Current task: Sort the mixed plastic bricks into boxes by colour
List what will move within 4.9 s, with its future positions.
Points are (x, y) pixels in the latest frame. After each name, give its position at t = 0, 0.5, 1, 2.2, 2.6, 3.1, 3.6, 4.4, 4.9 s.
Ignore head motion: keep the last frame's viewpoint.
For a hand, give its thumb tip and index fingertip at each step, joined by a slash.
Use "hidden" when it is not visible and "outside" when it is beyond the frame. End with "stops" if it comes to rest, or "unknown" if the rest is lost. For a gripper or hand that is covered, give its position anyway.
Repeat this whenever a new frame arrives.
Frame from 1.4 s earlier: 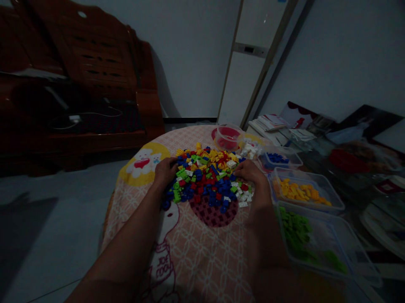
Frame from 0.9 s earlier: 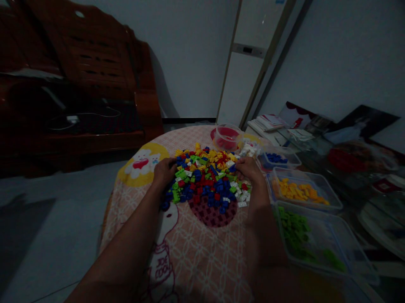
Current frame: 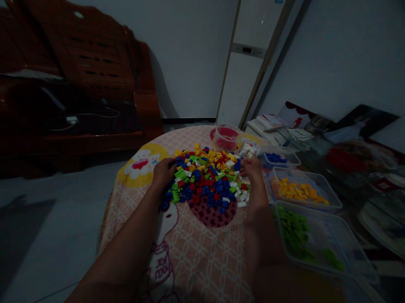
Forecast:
right hand: (240, 163)/(239, 162) (235, 166)/(238, 165) (252, 157)/(253, 156) (242, 174)/(242, 177) (243, 178)/(241, 178) (241, 169)/(237, 164) (251, 152)/(256, 143) (230, 167)/(232, 169) (244, 154)/(246, 147)

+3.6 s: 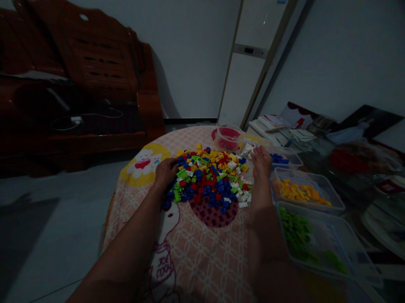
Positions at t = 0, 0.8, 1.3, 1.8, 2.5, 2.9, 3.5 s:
right hand: (253, 153)/(258, 144) (232, 167)/(234, 170) (246, 154)/(248, 148) (249, 157)/(250, 149) (246, 163)/(242, 158) unknown

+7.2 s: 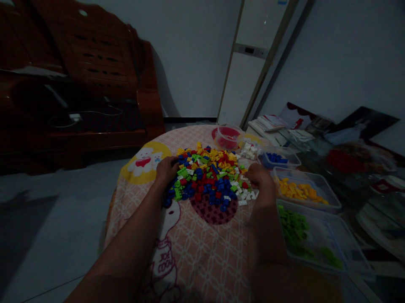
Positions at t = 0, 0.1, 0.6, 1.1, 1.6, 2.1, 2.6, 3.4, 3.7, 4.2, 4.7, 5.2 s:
handful of white bricks: (246, 195) (246, 195) (246, 195) (246, 195) (246, 195) (246, 195) (246, 195) (246, 195) (246, 195) (246, 195) (238, 177) (252, 182)

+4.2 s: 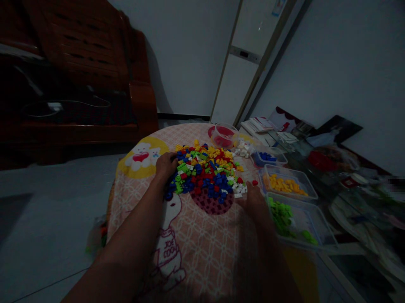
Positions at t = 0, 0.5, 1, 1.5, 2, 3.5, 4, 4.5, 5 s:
handful of white bricks: (240, 190) (235, 172) (247, 177) (245, 180) hidden hidden hidden hidden hidden
right hand: (239, 199)/(246, 183) (233, 176)/(235, 166) (250, 183)/(249, 175) (251, 183)/(247, 182) unknown

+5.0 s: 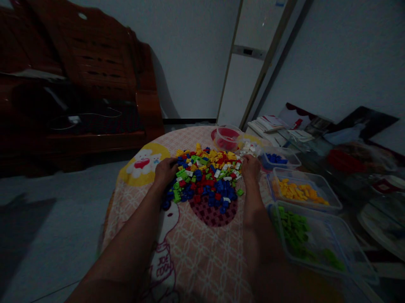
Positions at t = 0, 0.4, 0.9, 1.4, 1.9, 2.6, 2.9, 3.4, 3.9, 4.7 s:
small red brick: hidden hidden hidden hidden (231, 156) (234, 146) hidden hidden hidden hidden
right hand: (245, 159)/(241, 157) (238, 162)/(235, 166) (239, 157)/(236, 158) (239, 140)/(238, 138) (229, 163)/(225, 162) (233, 145)/(232, 146) (232, 139)/(232, 134) (227, 156)/(224, 155) (224, 161)/(223, 156) (225, 162)/(223, 156)

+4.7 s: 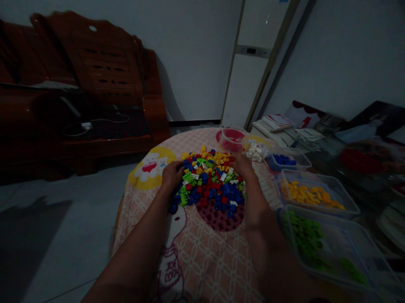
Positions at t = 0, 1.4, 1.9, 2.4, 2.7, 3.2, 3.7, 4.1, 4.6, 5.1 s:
right hand: (230, 164)/(228, 157) (238, 147)/(243, 141) (234, 156)/(231, 156) (227, 165)/(227, 167) (229, 162)/(229, 167) (229, 167)/(228, 166) (242, 143)/(244, 136) (233, 156)/(231, 155) (229, 166)/(228, 164) (229, 166)/(226, 163)

